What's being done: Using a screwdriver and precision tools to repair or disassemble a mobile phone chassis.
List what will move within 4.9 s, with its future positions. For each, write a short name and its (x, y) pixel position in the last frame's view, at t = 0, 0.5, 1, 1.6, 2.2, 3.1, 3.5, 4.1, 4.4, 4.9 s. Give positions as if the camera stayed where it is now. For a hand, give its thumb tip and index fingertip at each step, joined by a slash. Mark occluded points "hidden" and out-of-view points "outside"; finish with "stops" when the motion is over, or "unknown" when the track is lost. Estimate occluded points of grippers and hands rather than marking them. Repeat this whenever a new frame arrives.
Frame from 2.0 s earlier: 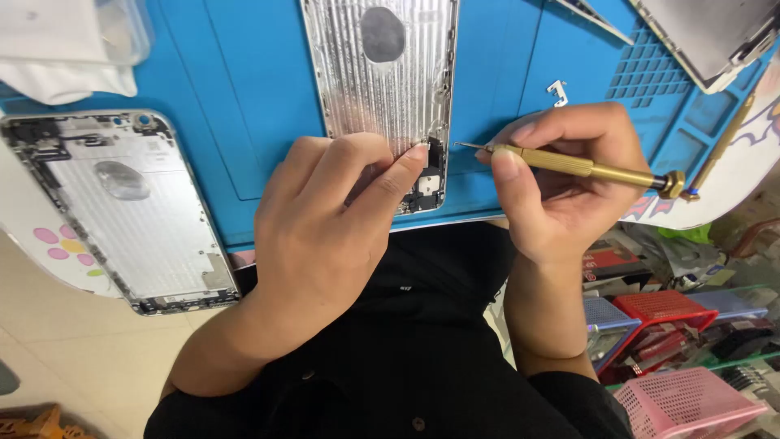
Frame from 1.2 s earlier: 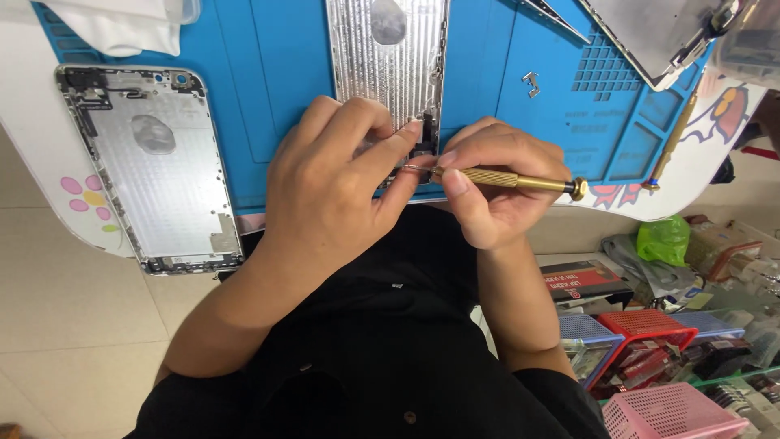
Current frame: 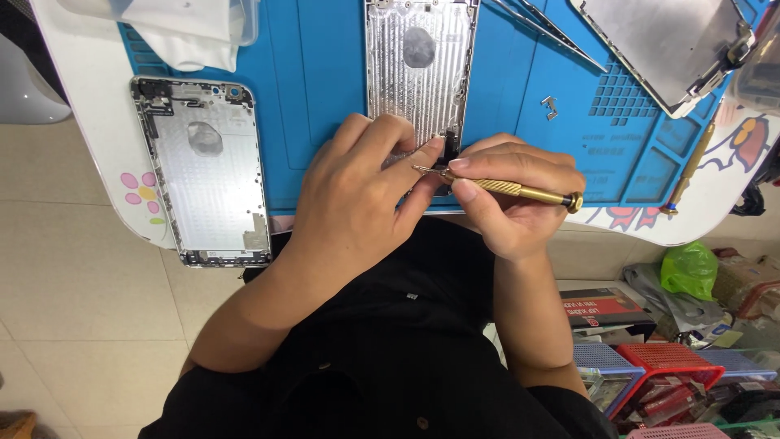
gold precision screwdriver: (509, 189) (513, 187) (515, 187) (508, 188) (572, 149) (542, 146) (536, 150) (530, 161) (522, 166) (524, 148)
left hand: (433, 181)/(442, 145) (429, 181)/(440, 142) (430, 181)/(442, 143) (429, 180)/(442, 143) (436, 174)/(437, 138) (435, 160)/(433, 119) (434, 163)/(434, 122) (437, 168)/(437, 125) (439, 172)/(438, 132) (436, 173)/(435, 142)
right hand: (457, 178)/(464, 160) (460, 176)/(467, 162) (465, 175)/(468, 160) (457, 175)/(463, 160) (546, 128)/(530, 124) (480, 123)/(493, 130) (479, 125)/(492, 127) (476, 131)/(486, 135) (471, 130)/(482, 132) (477, 129)/(483, 139)

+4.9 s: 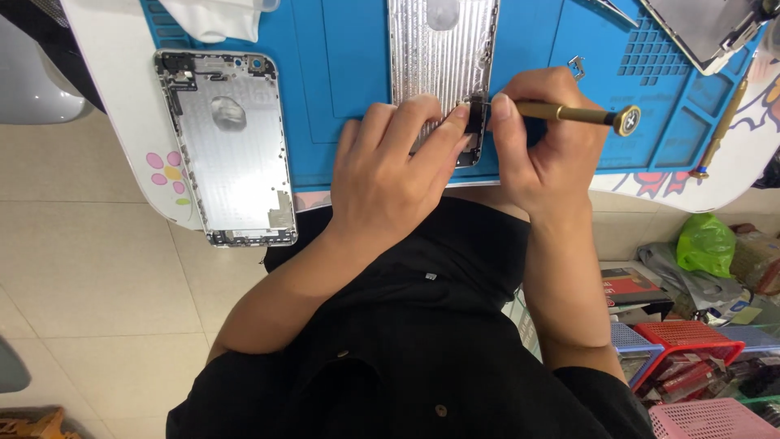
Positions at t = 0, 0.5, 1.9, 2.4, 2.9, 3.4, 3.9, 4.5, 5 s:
gold precision screwdriver: (555, 111) (550, 83) (579, 94) (543, 108) (548, 105) (548, 105) (548, 105) (610, 87) (575, 90)
left hand: (464, 142)/(464, 107) (464, 142)/(464, 119) (466, 152)/(465, 126) (467, 139)/(471, 118) (462, 139)/(467, 121) (463, 133)/(466, 120) (464, 130)/(464, 125) (462, 135)/(463, 109) (454, 131)/(460, 92)
right hand: (504, 94)/(511, 105) (501, 92)/(513, 102) (526, 93)/(526, 106) (481, 112)/(491, 120) (484, 107)/(494, 113) (483, 108)/(496, 115) (483, 108)/(494, 120) (543, 78)/(548, 69) (506, 85)/(508, 94)

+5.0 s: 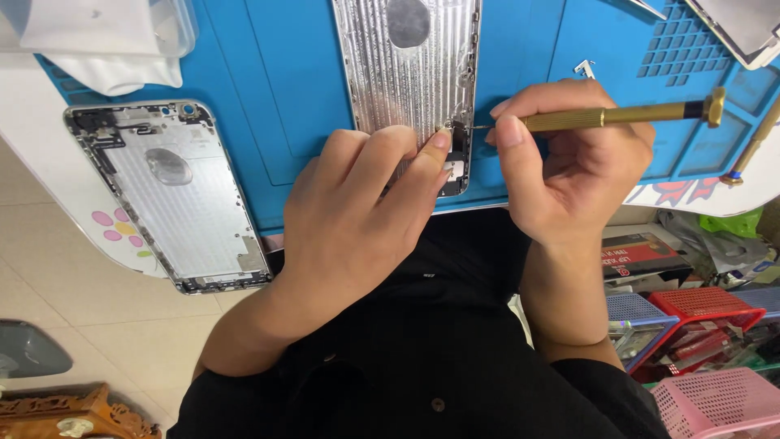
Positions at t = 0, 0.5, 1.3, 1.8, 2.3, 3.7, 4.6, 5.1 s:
gold precision screwdriver: (595, 117) (589, 124) (603, 123) (618, 124) (624, 131) outside outside outside
left hand: (442, 170)/(445, 131) (438, 163)/(443, 128) (438, 174)/(446, 147) (448, 191)/(445, 173) (453, 202)/(437, 193) outside outside outside
right hand: (507, 108)/(509, 118) (500, 113)/(508, 121) (514, 110)/(524, 109) (527, 125)/(536, 123) (533, 136)/(535, 126) outside outside outside

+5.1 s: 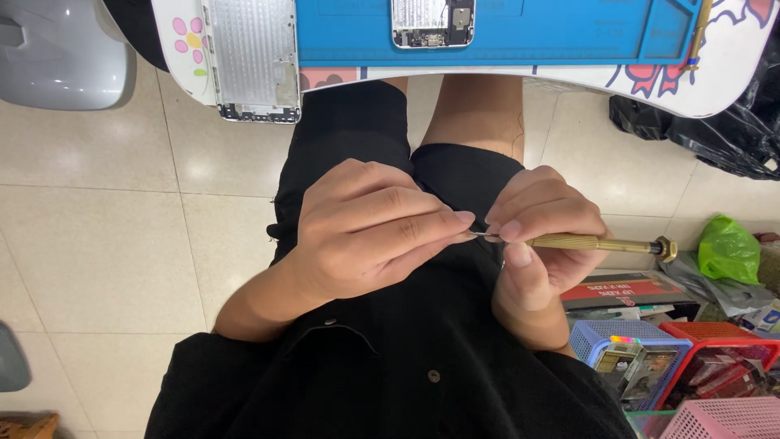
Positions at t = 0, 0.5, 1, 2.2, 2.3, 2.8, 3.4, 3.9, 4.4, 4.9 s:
gold precision screwdriver: (575, 243) (576, 229) (560, 224) (554, 196) (554, 197) (560, 194) (562, 185) (573, 106) (514, 4) outside
left hand: (467, 234)/(464, 214) (465, 209)/(448, 200) (465, 184)/(448, 188) (486, 142)/(465, 140) (487, 145)/(468, 140) (490, 144)/(471, 146) (486, 147)/(472, 138) (426, 28)/(433, 10) outside outside
right hand: (507, 243)/(517, 228) (516, 216)/(525, 211) (550, 232)/(554, 216) (574, 210)/(533, 180) (573, 209)/(532, 183) (583, 206)/(545, 181) (587, 189)/(545, 173) (600, 132)/(560, 101) (500, 21)/(494, 22) (483, 34)/(486, 7)

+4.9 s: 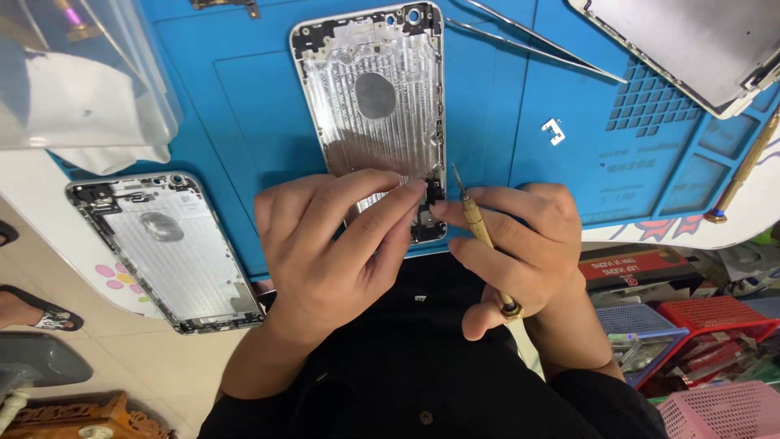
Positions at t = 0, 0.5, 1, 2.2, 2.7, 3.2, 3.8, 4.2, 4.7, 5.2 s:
gold precision screwdriver: (484, 244) (482, 239) (484, 235) (483, 240) (482, 240) (481, 246) (482, 247) (576, 270) (575, 192) (550, 206)
left hand: (409, 204)/(415, 181) (418, 204)/(411, 176) (415, 205)/(414, 177) (410, 208)/(423, 192) (405, 217)/(421, 197) (418, 218)/(410, 202) (421, 220)/(421, 210) (422, 220)/(421, 207) (416, 204)/(416, 195) (413, 195)/(416, 185)
right hand: (456, 333)/(465, 241) (447, 311)/(463, 237) (449, 309)/(467, 237) (455, 282)/(461, 241) (452, 281)/(454, 237) (447, 281)/(451, 246) (448, 280)/(453, 245) (594, 312)/(560, 253) (541, 196)/(537, 176) (499, 217)/(513, 178)

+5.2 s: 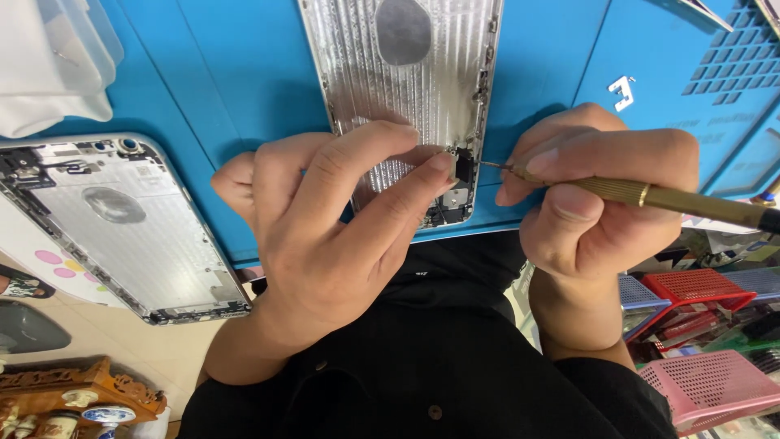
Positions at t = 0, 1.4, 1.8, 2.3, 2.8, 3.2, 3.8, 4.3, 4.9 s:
gold precision screwdriver: (634, 194) (589, 233) (586, 232) (580, 237) (578, 223) (551, 205) (683, 188) outside (754, 221)
left hand: (440, 173)/(448, 162) (437, 182)/(445, 166) (436, 192)/(445, 177) (440, 197)/(444, 193) (435, 219)/(437, 205) (439, 214)/(439, 206) (444, 223)/(439, 218) (439, 219)/(448, 224) (456, 216)/(463, 211)
right hand: (566, 209)/(572, 153) (509, 232)/(546, 173) (498, 221)/(541, 169) (488, 201)/(556, 174) (522, 191)/(669, 220) (572, 215)/(617, 226) (710, 207)/(722, 193) outside outside/(752, 205)

